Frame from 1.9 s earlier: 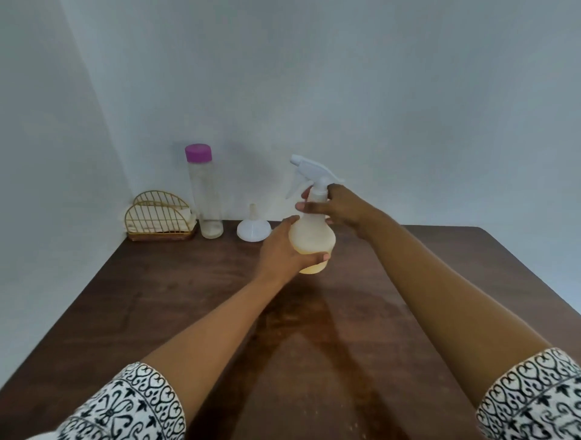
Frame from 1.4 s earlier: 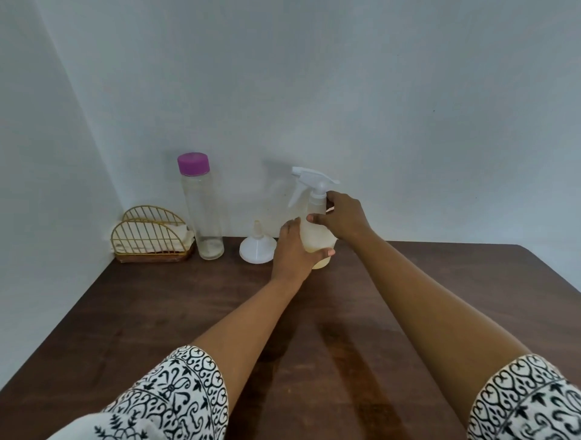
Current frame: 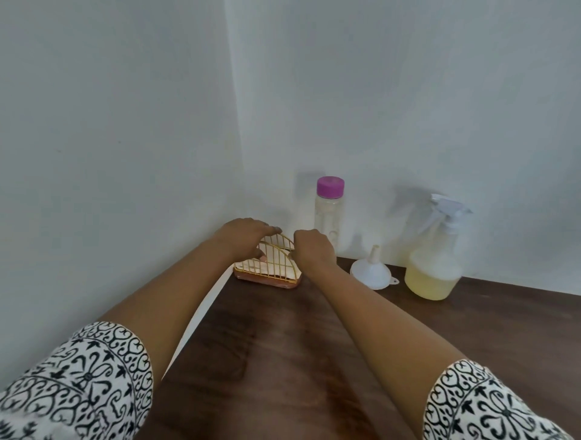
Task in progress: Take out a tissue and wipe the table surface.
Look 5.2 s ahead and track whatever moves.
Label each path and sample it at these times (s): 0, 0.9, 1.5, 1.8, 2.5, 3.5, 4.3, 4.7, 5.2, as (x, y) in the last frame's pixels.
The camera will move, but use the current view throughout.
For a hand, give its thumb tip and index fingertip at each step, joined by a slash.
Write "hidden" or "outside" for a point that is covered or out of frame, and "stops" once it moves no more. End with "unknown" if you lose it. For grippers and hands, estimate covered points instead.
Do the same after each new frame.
folded white tissue: hidden hidden hidden hidden (351, 287) outside outside outside outside
left hand: (264, 255)/(281, 226) (250, 264)/(269, 225) (248, 261)/(268, 225) (251, 256)/(269, 219) (336, 247)/(338, 227) outside outside outside outside
right hand: (292, 248)/(296, 244) (290, 244)/(293, 247) (303, 256)/(300, 248) (302, 237)/(299, 236) (372, 250)/(359, 244) outside outside outside outside

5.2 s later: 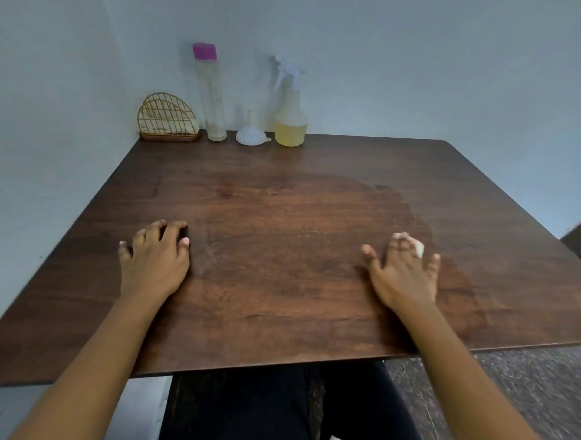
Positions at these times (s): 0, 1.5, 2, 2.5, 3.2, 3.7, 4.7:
folded white tissue: (410, 256) (306, 200) (393, 198) (267, 177) (290, 174) (272, 184) (249, 229)
left hand: (183, 239)/(181, 225) (187, 212)/(180, 197) (187, 210)/(180, 194) (187, 210)/(179, 192) (187, 209)/(178, 192) (184, 211)/(176, 195) (163, 232)/(161, 213)
right hand: (368, 247)/(400, 233) (271, 199)/(298, 188) (361, 189)/(387, 187) (236, 178)/(259, 167) (257, 172)/(281, 163) (233, 183)/(263, 173) (212, 240)/(238, 212)

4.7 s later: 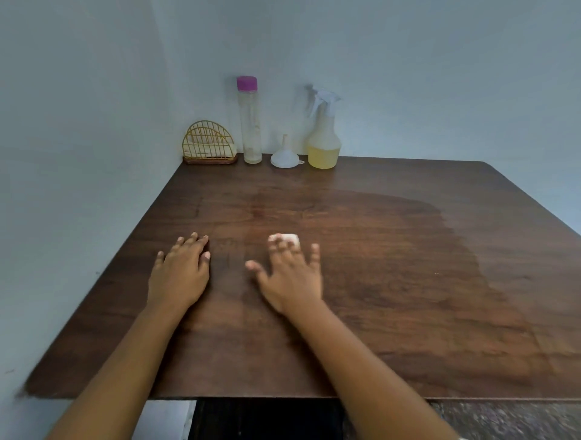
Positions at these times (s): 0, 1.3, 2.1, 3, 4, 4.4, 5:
folded white tissue: (287, 251) (340, 303) (374, 323) (355, 392) (423, 223) (506, 150) outside
left hand: (205, 251)/(203, 233) (222, 266)/(213, 246) (221, 266)/(215, 248) (248, 283)/(244, 260) (414, 216)/(411, 216) (487, 148)/(490, 148) (563, 210)/(535, 200)
right hand: (252, 261)/(276, 234) (288, 312)/(329, 274) (365, 325)/(355, 282) (368, 381)/(338, 372) (421, 215)/(422, 205) (514, 137)/(491, 147) outside

